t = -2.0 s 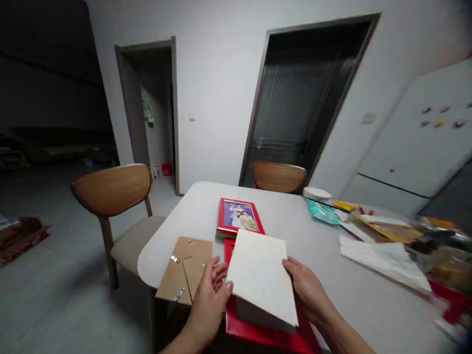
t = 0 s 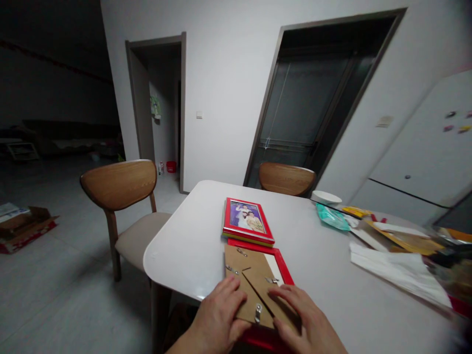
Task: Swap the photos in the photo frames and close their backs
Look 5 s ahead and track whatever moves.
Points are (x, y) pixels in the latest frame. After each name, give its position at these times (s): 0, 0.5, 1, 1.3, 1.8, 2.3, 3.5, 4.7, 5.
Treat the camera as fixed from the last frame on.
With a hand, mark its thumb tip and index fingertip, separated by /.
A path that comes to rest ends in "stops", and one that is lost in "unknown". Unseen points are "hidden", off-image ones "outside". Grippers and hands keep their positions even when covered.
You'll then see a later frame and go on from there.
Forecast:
red picture frame: (260, 287) (269, 293) (262, 288) (260, 288) (261, 292) (261, 290) (255, 287) (302, 267) (343, 294)
photo of couple in red dress and dark suit: (271, 265) hidden hidden hidden hidden hidden hidden hidden (339, 292)
left hand: (245, 325)/(248, 299) (257, 338)/(255, 303) (251, 346)/(242, 321) (248, 351)/(240, 322) (245, 351)/(239, 321) (245, 353)/(239, 322) outside/(240, 323) (307, 317)/(290, 277) (323, 332)/(308, 276)
right hand: (279, 317)/(267, 292) (277, 315)/(267, 297) (262, 339)/(250, 319) (271, 315)/(262, 290) (278, 291)/(270, 288) (281, 289)/(273, 290) (238, 270)/(237, 276) (300, 282)/(284, 272) (355, 282)/(351, 270)

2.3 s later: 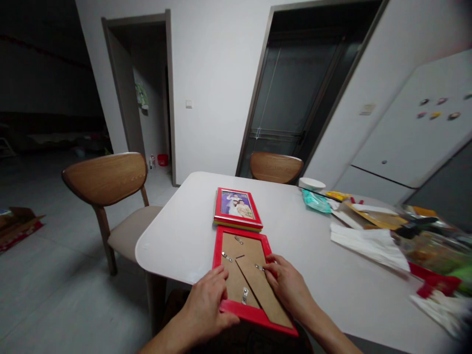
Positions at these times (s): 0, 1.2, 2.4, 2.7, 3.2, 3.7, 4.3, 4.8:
red picture frame: (246, 270) (243, 270) (277, 247) (316, 268) (314, 265) stops
red picture frame: (237, 205) (237, 205) (237, 205) (237, 205) (237, 205) (239, 206) (241, 241) (241, 265)
purple wedding photo with cream backing sheet: (237, 205) (237, 205) (237, 205) (237, 205) (237, 205) (239, 206) (237, 241) hidden
left hand: (234, 329)/(229, 302) (235, 331)/(230, 302) (287, 290)/(274, 257) (302, 302)/(290, 256) (296, 298)/(295, 277) (227, 230)/(228, 215) (240, 229)/(230, 208) unknown
right hand: (268, 270)/(261, 271) (229, 256)/(227, 261) (284, 262)/(270, 254) (332, 258)/(330, 248) (331, 256)/(327, 252) (260, 218)/(261, 216) (260, 245)/(257, 227) (219, 309)/(212, 298)

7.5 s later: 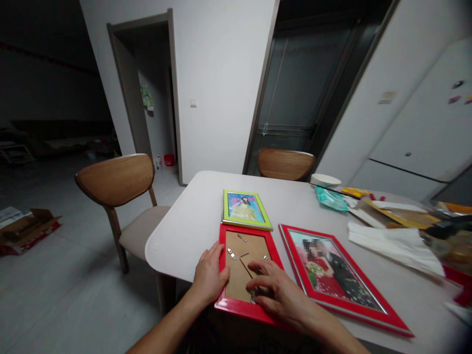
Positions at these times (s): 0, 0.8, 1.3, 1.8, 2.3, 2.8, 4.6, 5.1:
red picture frame: (250, 267) (253, 269) (256, 273) (255, 271) (260, 268) (257, 273) (256, 273) (260, 270)
purple wedding photo with cream backing sheet: hidden hidden (254, 270) (254, 270) (251, 257) (222, 265) (259, 269) (264, 270)
brown backing board: (249, 266) (251, 265) (199, 254) (198, 260) (190, 258) stops
left hand: (225, 267)/(225, 245) (228, 264)/(224, 245) (187, 242)/(189, 240) (188, 252)/(187, 235) (267, 292)/(275, 258) (195, 276)/(195, 252) unknown
right hand: (258, 296)/(248, 292) (264, 273)/(257, 255) (272, 261)/(270, 250) (283, 258)/(281, 236) (279, 248)/(282, 230) (282, 265)/(276, 258) (269, 251)/(262, 242) (274, 252)/(271, 249)

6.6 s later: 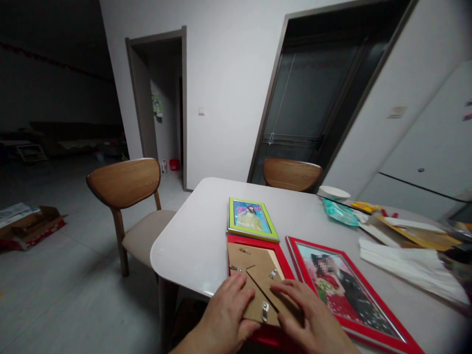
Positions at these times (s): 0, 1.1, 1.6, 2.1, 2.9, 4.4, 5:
red picture frame: (260, 282) (257, 280) (258, 277) (257, 278) (255, 277) (271, 262) (350, 277)
brown backing board: (256, 281) (258, 278) (258, 275) (257, 274) (256, 275) (274, 260) hidden
left hand: (255, 328)/(255, 294) (251, 341)/(243, 310) (250, 340)/(243, 314) (247, 340)/(241, 311) (248, 340)/(241, 312) (267, 319)/(265, 302) (337, 322)/(324, 277)
right hand: (284, 313)/(269, 289) (277, 278)/(271, 278) (266, 314)/(252, 309) (250, 282)/(241, 273) (237, 263)/(234, 266) (277, 268)/(267, 266) (361, 263)/(355, 250)

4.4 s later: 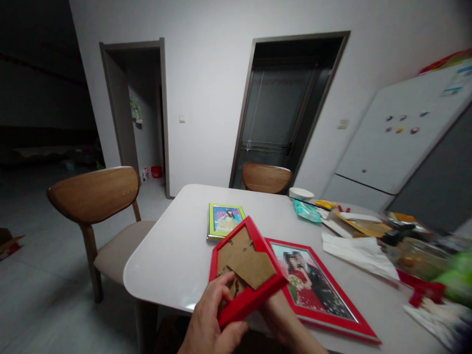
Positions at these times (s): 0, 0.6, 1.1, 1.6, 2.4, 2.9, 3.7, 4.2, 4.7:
red picture frame: (243, 267) (311, 273) (314, 281) stops
purple wedding photo with cream backing sheet: hidden (311, 271) (314, 280) stops
lime green picture frame: (226, 220) (226, 220) (226, 220) (230, 222) (234, 287) stops
brown backing board: hidden hidden hidden hidden (233, 283) (228, 283) (225, 283) (222, 287) (226, 287)
left hand: (240, 327)/(238, 309) (301, 318)/(290, 275) (272, 302)/(262, 267) (220, 254)/(220, 236) (217, 276)/(211, 247) (202, 286)/(200, 259) (203, 291)/(202, 263) stops
right hand: (251, 272)/(243, 272) (322, 258)/(318, 246) (318, 261)/(316, 253) (251, 235)/(250, 232) (228, 341)/(222, 332) (208, 343)/(199, 323) (208, 279)/(210, 282) (217, 262)/(215, 264) (224, 253)/(221, 252)

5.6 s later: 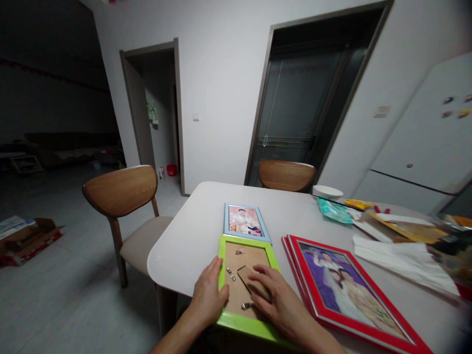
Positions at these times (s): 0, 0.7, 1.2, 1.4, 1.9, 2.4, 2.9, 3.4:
lime green picture frame: (251, 284) (255, 288) (253, 285) (253, 286) (259, 278) (254, 283) stops
photo of woman in yellow dress with cream backing sheet: hidden hidden (252, 283) (252, 283) (254, 270) (212, 264) (227, 275) (228, 274)
brown backing board: (249, 280) (242, 268) (196, 266) (198, 269) (189, 266) stops
left hand: (223, 286)/(221, 260) (229, 268)/(229, 259) (184, 256)/(186, 255) (183, 259)/(180, 243) (283, 314)/(280, 275) (196, 280)/(196, 257) (210, 297)/(208, 268) (222, 305)/(214, 264)
right hand: (254, 295)/(247, 280) (252, 282)/(245, 268) (276, 280)/(272, 263) (278, 275)/(275, 253) (276, 258)/(277, 239) (278, 275)/(272, 262) (276, 276)/(272, 269) (250, 272)/(250, 257)

